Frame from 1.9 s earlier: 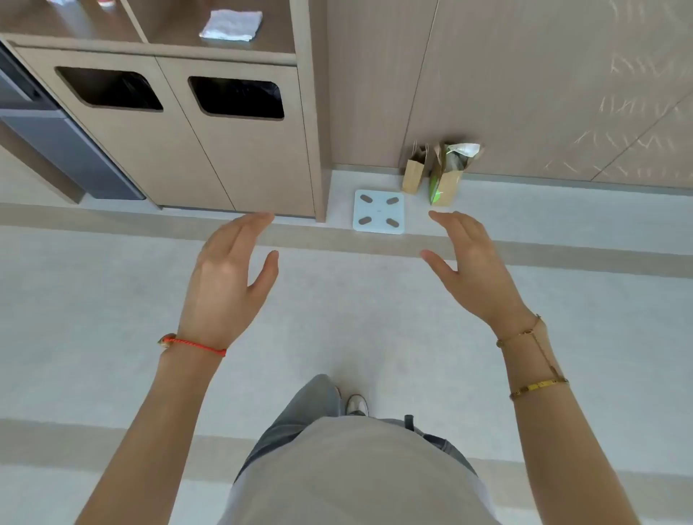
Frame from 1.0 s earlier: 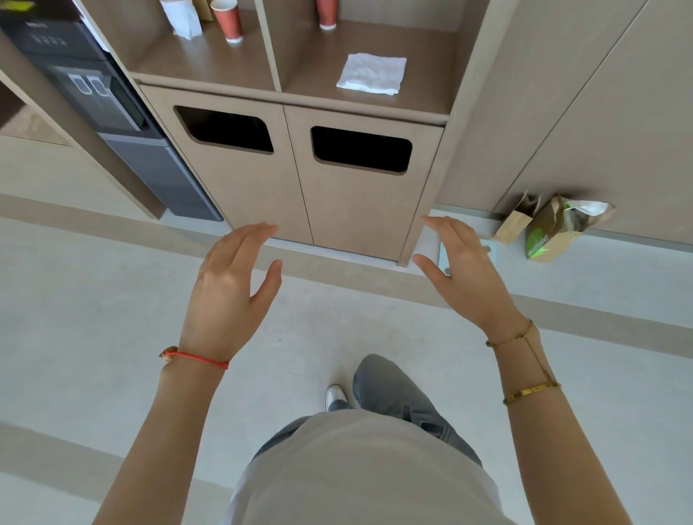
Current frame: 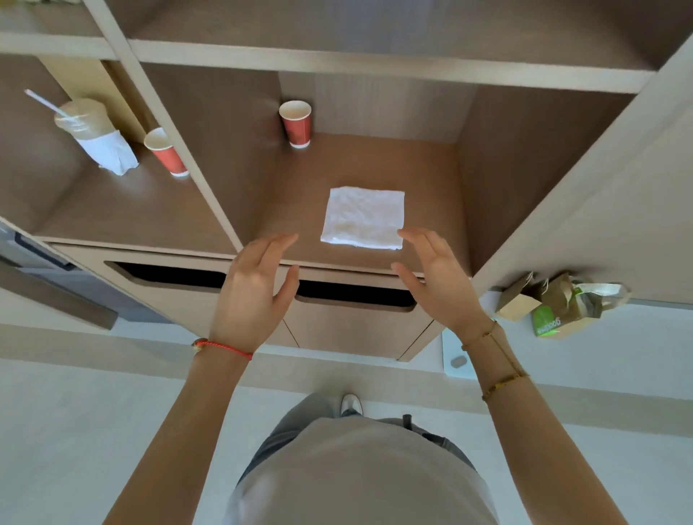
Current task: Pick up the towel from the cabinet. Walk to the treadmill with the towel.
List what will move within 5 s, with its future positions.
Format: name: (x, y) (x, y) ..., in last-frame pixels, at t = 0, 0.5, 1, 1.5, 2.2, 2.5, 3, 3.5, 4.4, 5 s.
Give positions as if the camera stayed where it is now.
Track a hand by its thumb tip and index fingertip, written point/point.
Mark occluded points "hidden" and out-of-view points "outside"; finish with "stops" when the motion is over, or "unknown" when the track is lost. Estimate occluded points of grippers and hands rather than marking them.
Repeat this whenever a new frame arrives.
white towel: (364, 218) (364, 218) (357, 216) (368, 236) (467, 367) outside outside hidden hidden hidden
left hand: (289, 268)/(290, 238) (300, 238)/(301, 220) (302, 245)/(306, 230) (305, 246)/(311, 233) (376, 304)/(391, 294) (444, 402)/(462, 393) outside outside unknown
right hand: (397, 262)/(401, 233) (356, 227)/(370, 195) (353, 231)/(368, 214) (378, 246)/(386, 239) (469, 393)/(483, 393) outside outside unknown

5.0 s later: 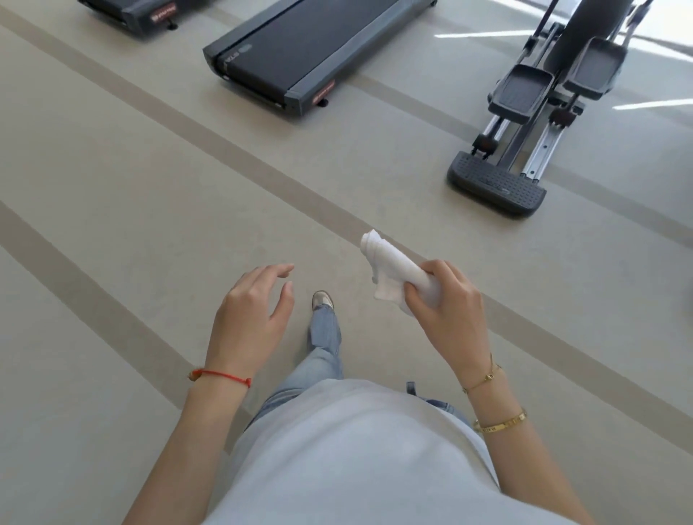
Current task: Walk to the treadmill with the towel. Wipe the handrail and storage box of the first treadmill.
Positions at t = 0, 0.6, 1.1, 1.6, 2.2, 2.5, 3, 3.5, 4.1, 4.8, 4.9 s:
white towel: (395, 272) (379, 73) outside outside outside outside outside outside outside outside outside
left hand: (285, 286)/(289, 271) (298, 68)/(304, 63) outside outside outside outside outside outside outside outside outside
right hand: (412, 285)/(419, 281) (390, 81)/(396, 78) (421, 5)/(426, 2) outside outside outside outside outside outside outside outside

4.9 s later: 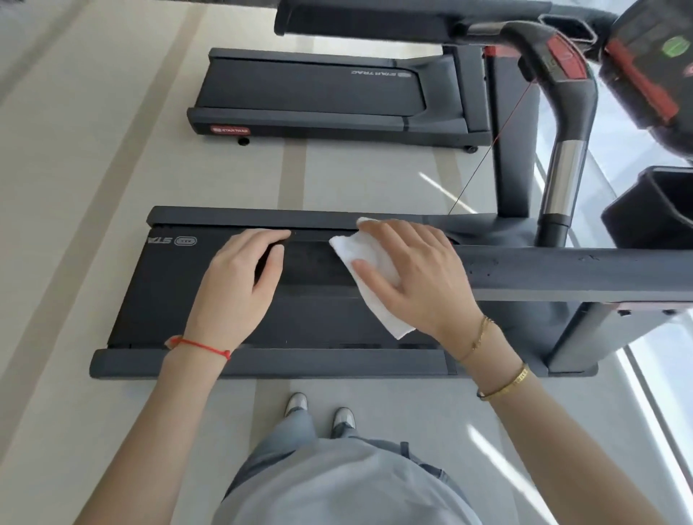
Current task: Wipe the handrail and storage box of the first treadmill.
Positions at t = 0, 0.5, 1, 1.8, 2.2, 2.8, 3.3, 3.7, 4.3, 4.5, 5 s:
white towel: (374, 276) (335, 270) (326, 272) (288, 271) (275, 272) (328, 271) (344, 269) (306, 270) (368, 269) (323, 272) (464, 274)
left hand: (275, 248)/(286, 235) (252, 248)/(264, 233) (243, 251)/(256, 233) (242, 255)/(255, 237) (243, 256)/(256, 247) (241, 254)/(255, 234) (241, 254)/(255, 234) (241, 255)/(253, 236) (255, 252)/(265, 232) (286, 249)/(297, 248) (400, 253)/(404, 243)
right hand: (360, 255)/(368, 226) (333, 250)/(338, 226) (311, 246)/(316, 230) (279, 251)/(281, 231) (267, 243)/(273, 232) (323, 234)/(329, 236) (345, 229)/(352, 241) (300, 233)/(307, 235) (376, 228)/(376, 238) (324, 239)/(324, 234) (476, 233)/(473, 246)

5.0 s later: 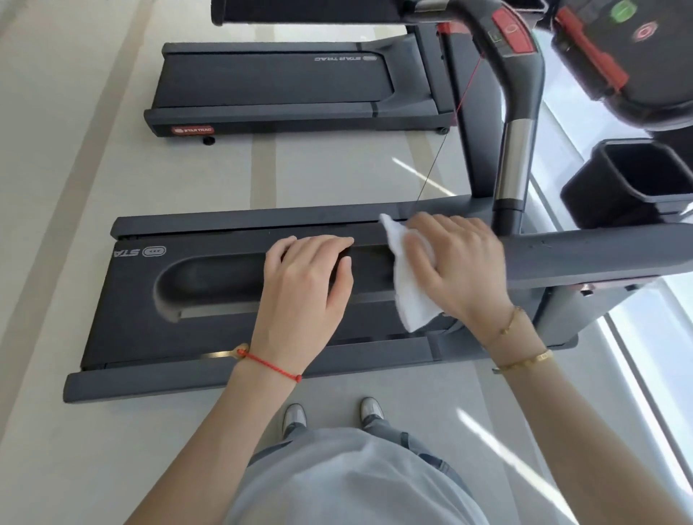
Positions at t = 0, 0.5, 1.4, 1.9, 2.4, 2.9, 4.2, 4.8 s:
white towel: (413, 273) (442, 268) (456, 265) (440, 269) (428, 274) (431, 267) (210, 287) (290, 276)
left hand: (339, 257)/(346, 246) (370, 241)/(376, 243) (371, 243)/(374, 241) (370, 244)/(373, 241) (369, 245)/(371, 247) (318, 253)/(314, 248) (149, 284)/(166, 266) (159, 275)/(174, 256)
right hand: (420, 229)/(420, 241) (432, 227)/(441, 237) (450, 224)/(451, 234) (439, 229)/(438, 238) (424, 233)/(425, 238) (415, 229)/(421, 238) (199, 259)/(207, 245) (287, 230)/(296, 242)

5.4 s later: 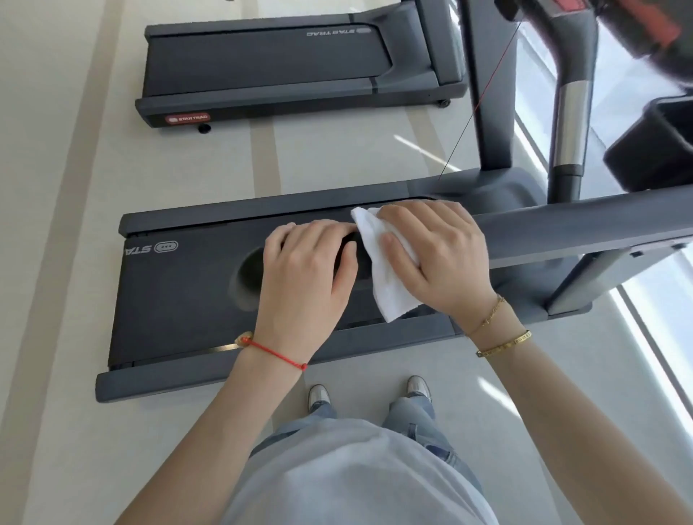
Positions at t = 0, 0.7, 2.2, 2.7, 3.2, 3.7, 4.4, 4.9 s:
white towel: (390, 263) (642, 222) (678, 216) (654, 222) (672, 216) (672, 212) outside outside
left hand: (344, 242)/(349, 238) (569, 208)/(561, 206) (592, 197)/(575, 204) (594, 197)/(578, 203) (588, 200)/(577, 202) (605, 204)/(583, 200) (681, 151)/(663, 140) (678, 134)/(641, 118)
right hand: (391, 225)/(386, 218) (661, 183)/(642, 192) (690, 186)/(667, 175) (658, 195)/(646, 176) outside/(675, 175) (677, 201)/(664, 179) outside outside/(683, 103)

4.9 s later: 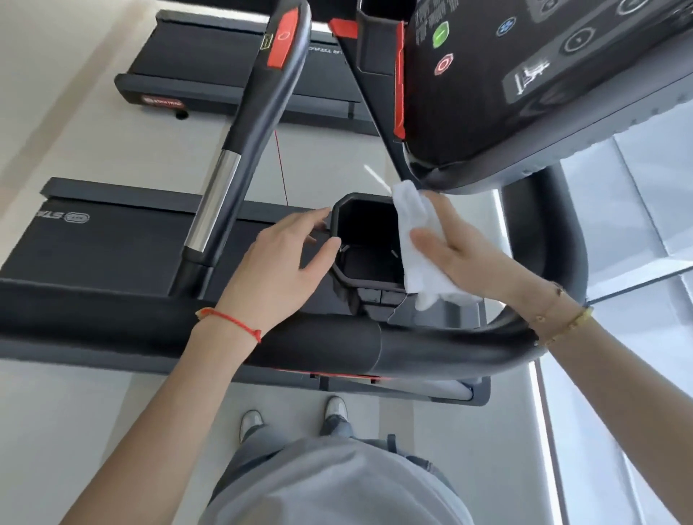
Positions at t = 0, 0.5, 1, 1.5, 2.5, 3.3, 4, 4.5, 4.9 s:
white towel: (424, 247) (417, 242) (422, 240) (391, 242) (420, 260) (415, 245) (379, 236) stops
right hand: (413, 231)/(411, 201) (411, 227)/(402, 184) (422, 236)/(409, 186) (364, 215)/(349, 182) (406, 260)/(432, 275) (434, 240)/(411, 190) (369, 225)/(347, 182) (372, 210)/(369, 193) (385, 230)/(367, 182)

